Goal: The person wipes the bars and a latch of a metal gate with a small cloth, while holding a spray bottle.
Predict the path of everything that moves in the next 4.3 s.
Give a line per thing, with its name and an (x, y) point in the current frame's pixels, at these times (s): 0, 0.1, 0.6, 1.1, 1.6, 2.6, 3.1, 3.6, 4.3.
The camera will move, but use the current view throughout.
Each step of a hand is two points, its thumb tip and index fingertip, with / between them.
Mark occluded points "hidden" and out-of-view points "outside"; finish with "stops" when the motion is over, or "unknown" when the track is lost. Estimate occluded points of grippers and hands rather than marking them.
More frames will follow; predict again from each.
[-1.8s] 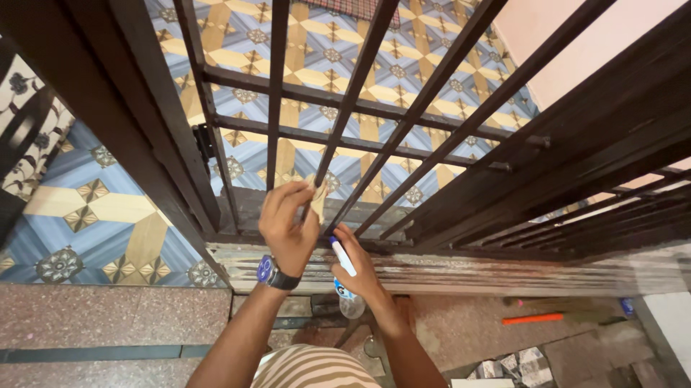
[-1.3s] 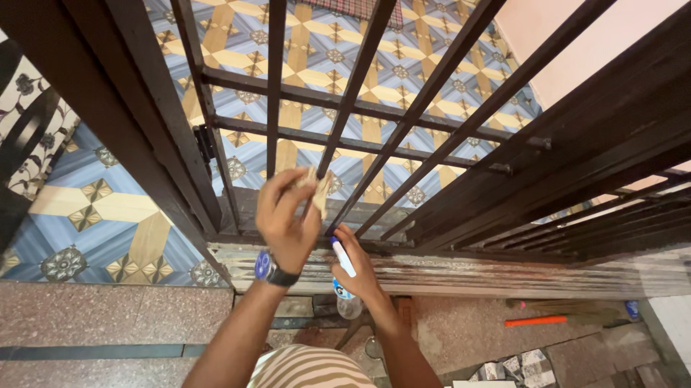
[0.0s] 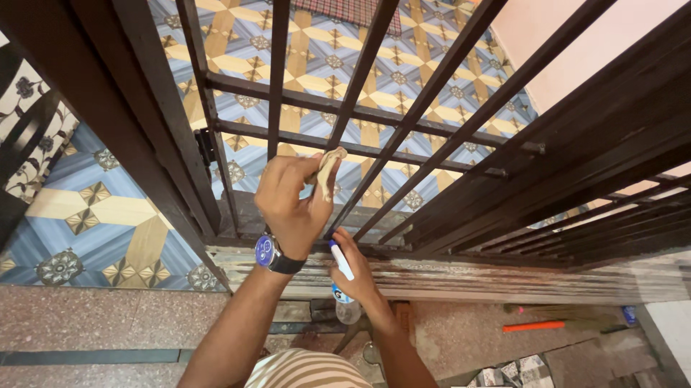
small beige cloth: (328, 170) (334, 160) (343, 136) (358, 113) (374, 79) (334, 87) (328, 136) (329, 108) (307, 181)
left hand: (333, 164)/(322, 156) (333, 153)/(326, 144) (327, 146)/(339, 130) (333, 116)/(347, 96) (350, 79)/(361, 61) (326, 95)/(329, 62) (319, 154)/(324, 130) (310, 125)/(323, 99) (299, 196)/(302, 178)

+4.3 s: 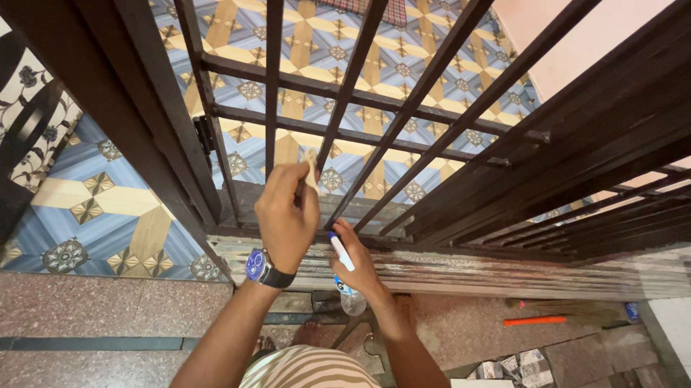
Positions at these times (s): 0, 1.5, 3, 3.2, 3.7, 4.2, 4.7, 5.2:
small beige cloth: (311, 169) (300, 210) (297, 220) (286, 220) (281, 226) (296, 222) (301, 213) (304, 214)
left hand: (303, 185)/(306, 166) (299, 217)/(297, 203) (291, 221)/(299, 209) (284, 237)/(295, 222) (280, 246)/(295, 226) (286, 227)/(294, 212) (293, 221)/(299, 207) (296, 219)/(303, 206)

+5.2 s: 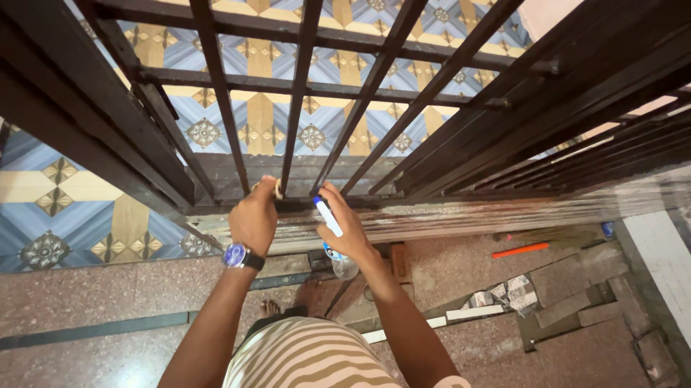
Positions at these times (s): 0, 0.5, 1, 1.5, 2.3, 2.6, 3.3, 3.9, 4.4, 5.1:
small beige cloth: (275, 189) (275, 188) (281, 185) (280, 178) (286, 148) (264, 157) (274, 132) (261, 32) (284, 12) (311, 5)
clear spray bottle with white and blue nozzle: (336, 245) (338, 244) (341, 244) (348, 234) (348, 238) (343, 238) (338, 241) stops
left hand: (268, 195)/(273, 180) (272, 199)/(278, 184) (279, 192)/(283, 178) (281, 191)/(285, 176) (286, 154)/(295, 148) (268, 161)/(273, 157) (273, 146)/(268, 134) (271, 63)/(272, 46) (310, 51)/(315, 34) (300, 30)/outside
right hand: (324, 224)/(322, 189) (325, 222)/(324, 187) (326, 217)/(329, 180) (333, 209)/(333, 173) (330, 216)/(328, 177) (321, 219)/(318, 180) (318, 223)/(314, 185) stops

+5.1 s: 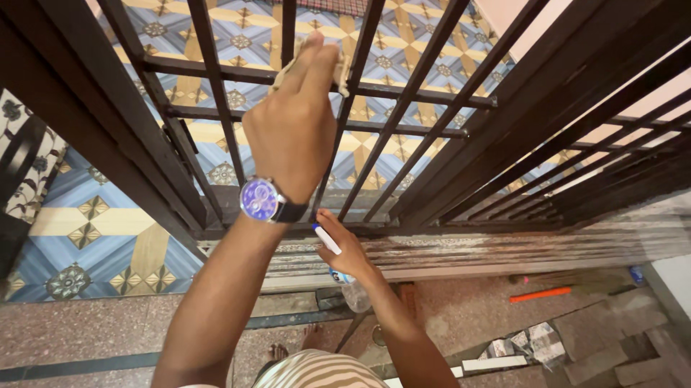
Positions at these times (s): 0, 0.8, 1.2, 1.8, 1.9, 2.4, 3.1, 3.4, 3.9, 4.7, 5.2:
small beige cloth: (318, 60) (302, 109) (310, 114) (317, 109) (316, 112) (313, 144) (300, 211) (301, 206) (303, 204) (307, 198) (306, 212)
left hand: (309, 80)/(330, 52) (313, 141)/(326, 110) (320, 139)/(335, 115) (323, 137)/(339, 116) (324, 143)/(341, 111) (318, 177)/(330, 152) (294, 240)/(308, 204) (298, 246)/(308, 201) (301, 241)/(310, 196) (305, 223)/(314, 202) (297, 216)/(289, 213)
right hand: (322, 249)/(318, 214) (326, 248)/(322, 213) (326, 248)/(319, 211) (328, 247)/(321, 209) (329, 246)/(320, 210) (330, 246)/(325, 212) (331, 241)/(324, 211) (330, 238)/(326, 207) stops

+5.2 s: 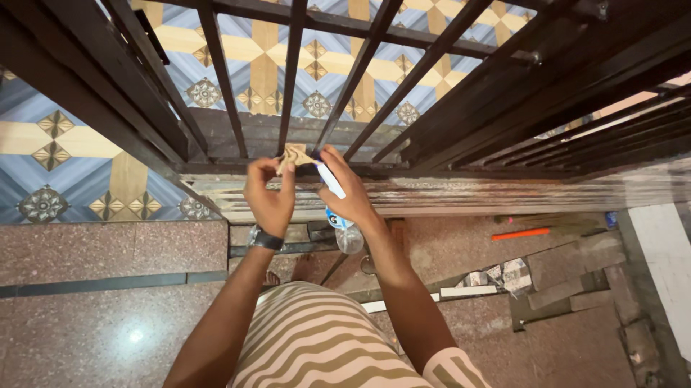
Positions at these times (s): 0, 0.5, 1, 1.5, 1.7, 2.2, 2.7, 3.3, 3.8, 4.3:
small beige cloth: (295, 157) (299, 153) (308, 153) (310, 149) (312, 146) (316, 135) (315, 135) (322, 107) (320, 100) (323, 107)
clear spray bottle with white and blue nozzle: (340, 213) (340, 213) (341, 214) (337, 217) (337, 216) (338, 217) (336, 218) stops
left hand: (286, 162)/(276, 158) (298, 163)/(291, 145) (308, 151)/(312, 150) (311, 153)/(311, 147) (316, 150)/(311, 143) (323, 144)/(312, 135) (321, 132)/(316, 125) (322, 117)/(323, 106) (324, 108)/(324, 99) (333, 102)/(329, 95)
right hand: (326, 187)/(324, 151) (326, 186)/(322, 150) (328, 189)/(319, 150) (317, 192)/(310, 157) (314, 192)/(311, 158) (311, 188)/(315, 149) (310, 189)/(316, 149) (317, 201)/(306, 165) (317, 196)/(307, 156) (314, 193)/(310, 156)

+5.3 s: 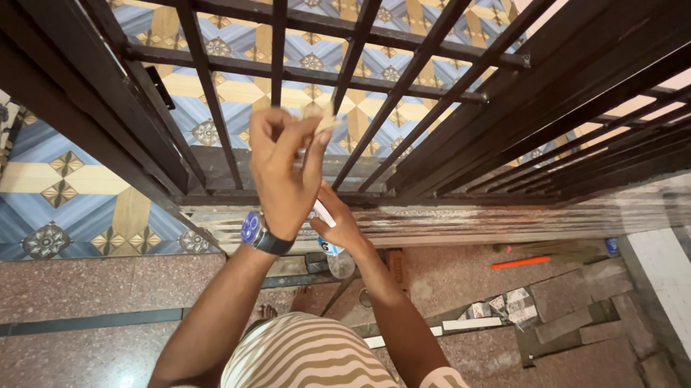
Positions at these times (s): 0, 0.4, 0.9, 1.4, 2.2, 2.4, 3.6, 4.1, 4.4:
small beige cloth: (321, 119) (339, 90) (358, 56) (345, 76) outside (361, 46) hidden (369, 25) (366, 48)
left hand: (323, 130)/(316, 114) (327, 110)/(328, 91) (336, 84)/(338, 64) (329, 96)/(333, 77) (350, 25)/(357, 1) (342, 55)/(348, 34) outside (354, 58)/(354, 46) (353, 76)/(354, 63)

